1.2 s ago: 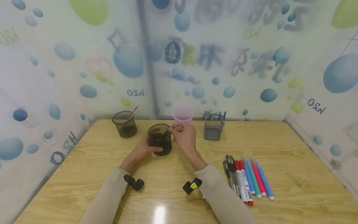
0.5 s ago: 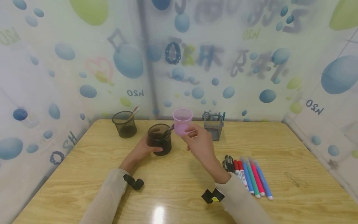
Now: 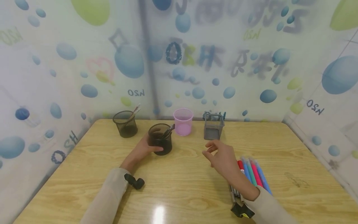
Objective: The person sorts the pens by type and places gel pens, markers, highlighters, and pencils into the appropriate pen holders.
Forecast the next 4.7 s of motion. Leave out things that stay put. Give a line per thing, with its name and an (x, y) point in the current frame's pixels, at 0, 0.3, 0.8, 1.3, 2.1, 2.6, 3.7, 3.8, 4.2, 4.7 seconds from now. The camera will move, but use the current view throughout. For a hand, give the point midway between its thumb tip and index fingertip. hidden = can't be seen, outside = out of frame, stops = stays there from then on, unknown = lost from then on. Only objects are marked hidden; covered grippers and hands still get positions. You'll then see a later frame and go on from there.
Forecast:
black gel pen: (232, 192) (232, 192) (230, 182) (229, 183) (227, 185) (227, 185) (218, 165) (215, 161) (206, 149) (199, 139)
right hand: (201, 149) (213, 158) (222, 165) (221, 168) (216, 170) (215, 171) (212, 148) (211, 145) (207, 134) (204, 125)

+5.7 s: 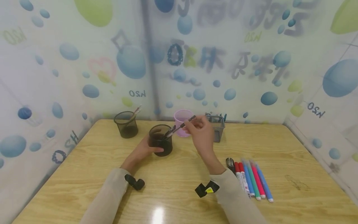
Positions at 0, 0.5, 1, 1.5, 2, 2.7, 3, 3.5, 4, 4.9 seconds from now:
black gel pen: (180, 127) (174, 130) (170, 134) stops
right hand: (185, 121) (177, 124) (173, 128) (171, 129) (171, 131) (175, 129) (180, 132) (193, 145) (211, 156) (225, 167)

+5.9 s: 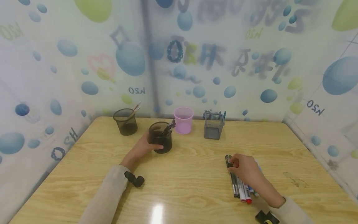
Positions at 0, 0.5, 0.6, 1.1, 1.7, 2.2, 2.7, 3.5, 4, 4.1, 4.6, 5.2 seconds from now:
black gel pen: (231, 177) (228, 178) (227, 178) (226, 178) (226, 178) (228, 178) (226, 179) (214, 142) (200, 127) (197, 124) (183, 122) (174, 127)
black gel pen: (234, 179) (231, 180) (230, 180) (228, 181) (230, 184) (236, 187) (233, 179) stops
right hand: (226, 166) (224, 169) (224, 169) (221, 169) (221, 171) (220, 174) (221, 171) (213, 137) (200, 124) (197, 122) (182, 120) (175, 125)

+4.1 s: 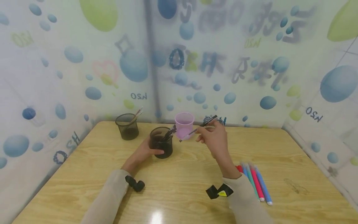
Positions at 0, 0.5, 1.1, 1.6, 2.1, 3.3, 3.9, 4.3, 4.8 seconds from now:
black gel pen: (198, 128) (184, 126) (175, 132) (172, 134) (171, 135) stops
right hand: (197, 127) (183, 124) (176, 129) (173, 130) (172, 131) (170, 131) (173, 131) (181, 135) (208, 150)

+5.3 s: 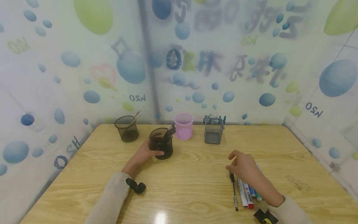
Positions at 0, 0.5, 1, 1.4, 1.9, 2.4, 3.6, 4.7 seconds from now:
black gel pen: (234, 189) (234, 190) (234, 192) (233, 192) (229, 175) (213, 156) (184, 129) (171, 134)
right hand: (224, 164) (226, 173) (224, 180) (222, 180) (219, 163) (208, 144) (185, 125) (172, 129)

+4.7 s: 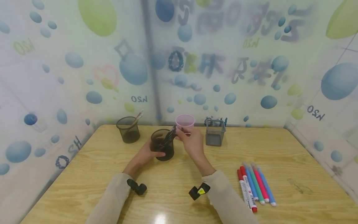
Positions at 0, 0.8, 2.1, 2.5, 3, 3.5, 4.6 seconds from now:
round black mesh pen holder: (162, 145) (163, 145) (163, 145) (162, 144) (161, 140) (157, 133) (157, 128)
black gel pen: (173, 135) (170, 135) (169, 135) (170, 134) (168, 131) (164, 125) (162, 122)
left hand: (160, 144) (161, 144) (160, 143) (159, 143) (157, 139) (152, 133) (166, 139)
right hand: (174, 130) (173, 132) (173, 132) (184, 135) (213, 147) (236, 159) (235, 182)

